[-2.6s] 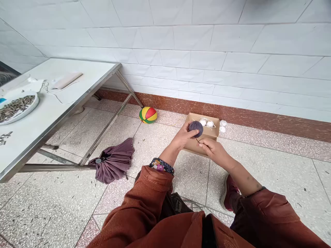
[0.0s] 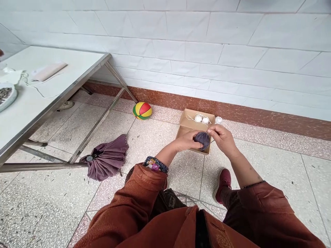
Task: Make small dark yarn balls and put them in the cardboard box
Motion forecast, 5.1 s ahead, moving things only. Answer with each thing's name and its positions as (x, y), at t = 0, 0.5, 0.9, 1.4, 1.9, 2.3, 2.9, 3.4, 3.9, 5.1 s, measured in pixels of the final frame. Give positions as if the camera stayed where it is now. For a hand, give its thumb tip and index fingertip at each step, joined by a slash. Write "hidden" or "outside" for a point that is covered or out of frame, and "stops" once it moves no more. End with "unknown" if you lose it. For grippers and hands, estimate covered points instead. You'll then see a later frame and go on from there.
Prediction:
large dark purple yarn ball: (202, 136) (206, 142) (193, 127) (205, 140) (208, 142) (196, 128) (209, 142) (194, 129) (204, 135) (195, 129)
right hand: (208, 130)/(208, 134) (210, 127)/(210, 132) (198, 141)/(198, 144) (209, 129)/(209, 133) (208, 130)/(208, 134) (201, 138)/(200, 139) (210, 130)/(209, 134) (203, 138)/(203, 141) (207, 133)/(205, 136) (201, 138)/(199, 141)

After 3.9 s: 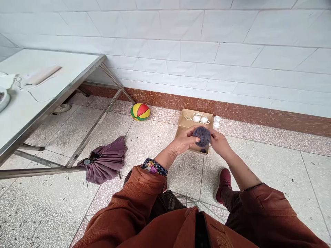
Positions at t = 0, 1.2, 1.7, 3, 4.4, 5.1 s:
large dark purple yarn ball: (202, 136) (193, 130) (199, 140) (192, 128) (191, 127) (200, 137)
left hand: (200, 139)/(204, 127) (195, 132)/(195, 126) (202, 145)/(203, 132) (195, 130)/(195, 125) (194, 128)/(192, 123) (197, 136)/(205, 128)
right hand: (205, 134)/(203, 137) (199, 139)/(197, 142) (205, 131)/(204, 134) (199, 138)/(199, 141) (197, 139)/(197, 142) (204, 129)/(203, 132)

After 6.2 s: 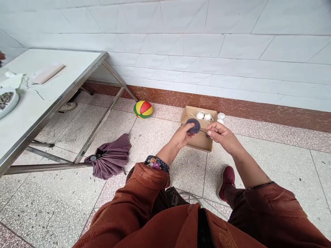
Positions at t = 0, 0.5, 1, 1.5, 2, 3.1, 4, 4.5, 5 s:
large dark purple yarn ball: (193, 126) (191, 125) (207, 138) (198, 131) (205, 137) (196, 126) (199, 127) (205, 140) (197, 127)
left hand: (195, 124)/(196, 125) (196, 127)/(193, 121) (209, 145)/(210, 126) (204, 135)/(200, 125) (204, 140)/(208, 124) (199, 129)/(197, 121) (202, 131)/(200, 122) (207, 144)/(209, 130) (202, 129)/(199, 121)
right hand: (207, 131)/(207, 130) (205, 137)/(204, 140) (210, 127)/(210, 132) (208, 132)/(206, 137) (208, 129)/(208, 134) (203, 134)/(202, 138) (204, 134)/(204, 138) (209, 127)/(210, 132) (201, 138)/(201, 140)

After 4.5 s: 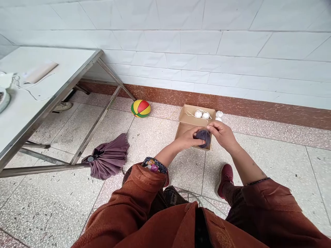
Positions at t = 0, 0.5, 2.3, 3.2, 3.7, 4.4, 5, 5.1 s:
large dark purple yarn ball: (203, 138) (195, 126) hidden (202, 139) (196, 130) (206, 142) (193, 128) (194, 128)
left hand: (205, 143)/(207, 129) (199, 128)/(196, 119) unknown
right hand: (207, 126)/(207, 131) (199, 137)/(199, 139) (200, 137)/(200, 141) (203, 129)/(202, 131) (201, 135)/(199, 136) (207, 129)/(208, 131) (197, 141)/(198, 145) (200, 139)/(199, 142)

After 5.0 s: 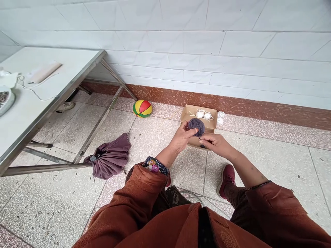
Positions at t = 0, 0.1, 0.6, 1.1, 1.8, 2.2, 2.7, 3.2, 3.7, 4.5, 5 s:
large dark purple yarn ball: (196, 127) (197, 128) (208, 142) (198, 129) (199, 129) (203, 138) (200, 130) (201, 136) (206, 139) (208, 144) (196, 127)
left hand: (198, 130)/(196, 122) (200, 132)/(197, 123) (206, 145)/(210, 127) (201, 134)/(199, 124) (199, 133)/(200, 122) (204, 143)/(206, 126) (199, 135)/(202, 122) (202, 141)/(205, 126) (202, 143)/(208, 125) (203, 148)/(212, 127) (198, 134)/(196, 121)
right hand: (200, 141)/(201, 144) (203, 139)/(202, 142) (208, 128)/(207, 131) (202, 141)/(202, 144) (204, 135)/(204, 138) (210, 132)/(209, 134) (206, 132)/(205, 135) (208, 133)/(210, 136) (207, 129)/(207, 133) (207, 130)/(206, 132) (203, 138)/(205, 142)

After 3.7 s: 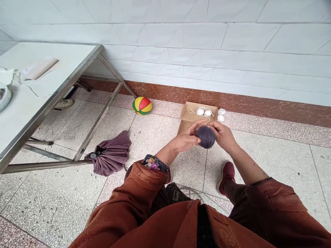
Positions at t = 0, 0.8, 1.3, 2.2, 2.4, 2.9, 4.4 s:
large dark purple yarn ball: (205, 136) (208, 142) (196, 125) (195, 124) (201, 135) (202, 128) (211, 145)
left hand: (202, 141)/(208, 123) (203, 146)/(212, 125) (197, 131)/(196, 118) (195, 130)/(195, 117) (200, 140)/(203, 122) (198, 134)/(202, 120) (205, 150)/(213, 124)
right hand: (207, 127)/(206, 130) (207, 127)/(206, 130) (203, 136)/(205, 140) (203, 135)/(204, 139) (210, 129)/(210, 132) (206, 129)/(206, 134) (209, 128)/(209, 131)

